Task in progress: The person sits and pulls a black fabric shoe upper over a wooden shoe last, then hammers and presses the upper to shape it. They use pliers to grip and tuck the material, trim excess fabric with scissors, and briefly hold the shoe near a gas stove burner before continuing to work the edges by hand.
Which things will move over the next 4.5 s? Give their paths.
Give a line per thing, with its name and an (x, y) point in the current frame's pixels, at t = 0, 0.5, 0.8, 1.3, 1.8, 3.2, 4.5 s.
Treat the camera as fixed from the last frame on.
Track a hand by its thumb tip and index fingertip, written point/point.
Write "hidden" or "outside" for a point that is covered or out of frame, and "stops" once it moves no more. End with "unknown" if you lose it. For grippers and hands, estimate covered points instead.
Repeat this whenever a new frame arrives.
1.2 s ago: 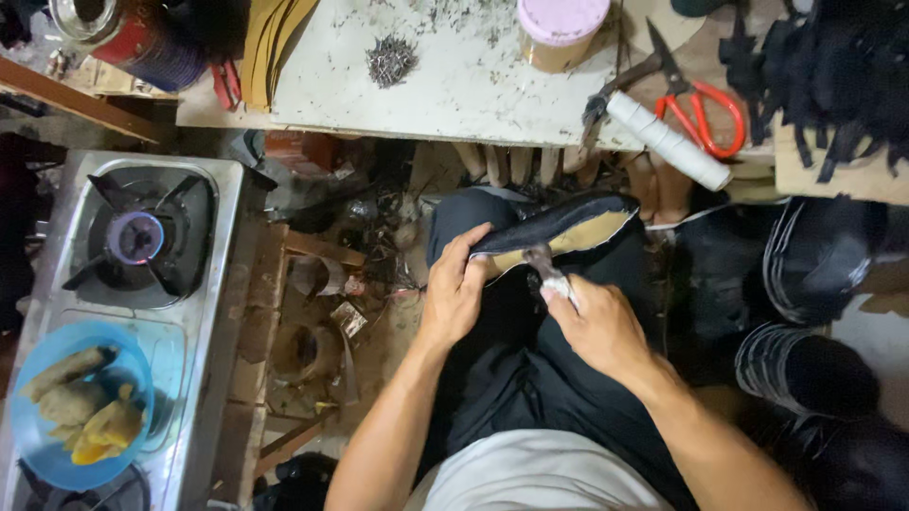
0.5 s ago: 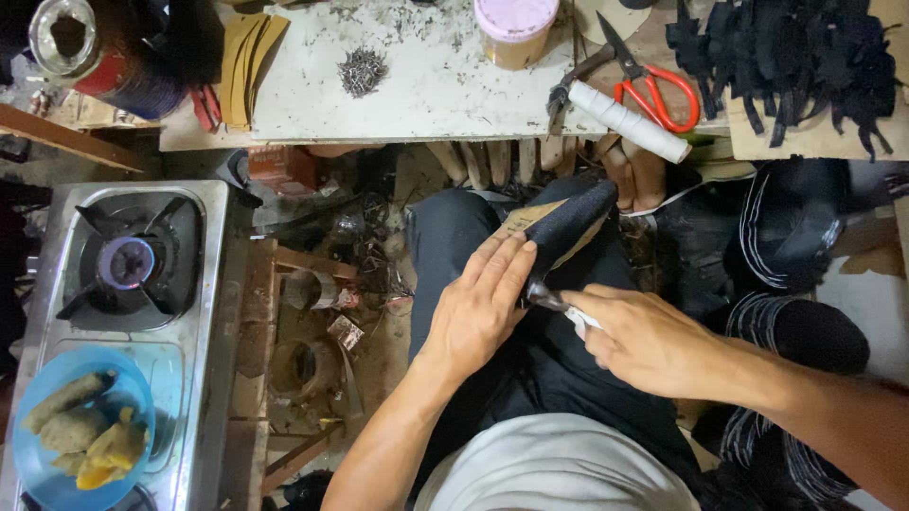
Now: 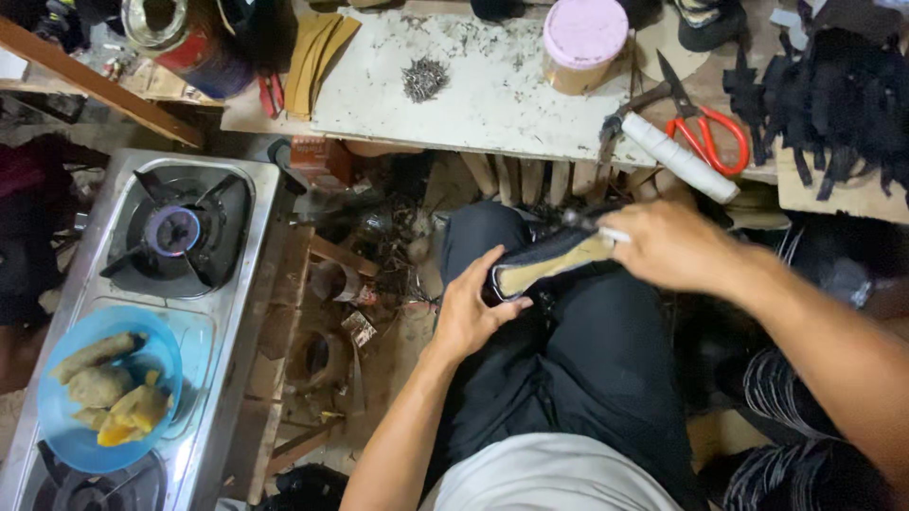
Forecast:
black shoe upper on a wooden last: (551, 261) (567, 245) (558, 257) (580, 273) (533, 268) (179, 202) (592, 348)
pliers with white-wrapped handles: (599, 230) (494, 64) (592, 185) (658, 267) (658, 232) (602, 271) (642, 339)
left hand: (526, 307)/(499, 250) (527, 301)/(498, 243) (519, 310)/(497, 250) (531, 326)/(526, 266) (478, 305)/(466, 252) (248, 251)/(127, 202) (602, 331)/(575, 265)
right hand: (612, 245)/(606, 237) (522, 90)/(516, 82) (600, 193)/(601, 190) (676, 283)/(669, 277) (657, 246)/(652, 230) (603, 280)/(595, 272) (642, 362)/(635, 345)

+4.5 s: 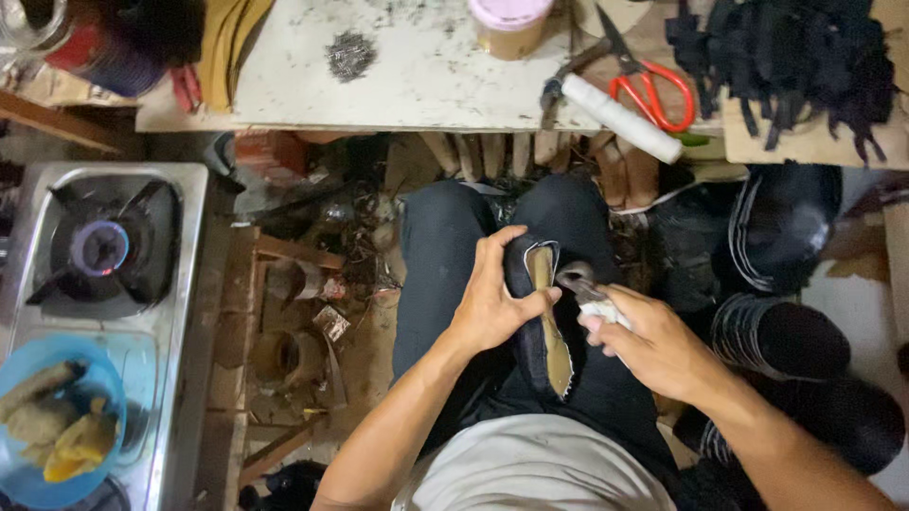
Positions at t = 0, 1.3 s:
black shoe upper on a wooden last: (544, 315) (549, 335)
left hand: (552, 297)/(520, 232) (557, 285)/(569, 253)
right hand: (595, 324)/(588, 308) (597, 328)/(588, 276)

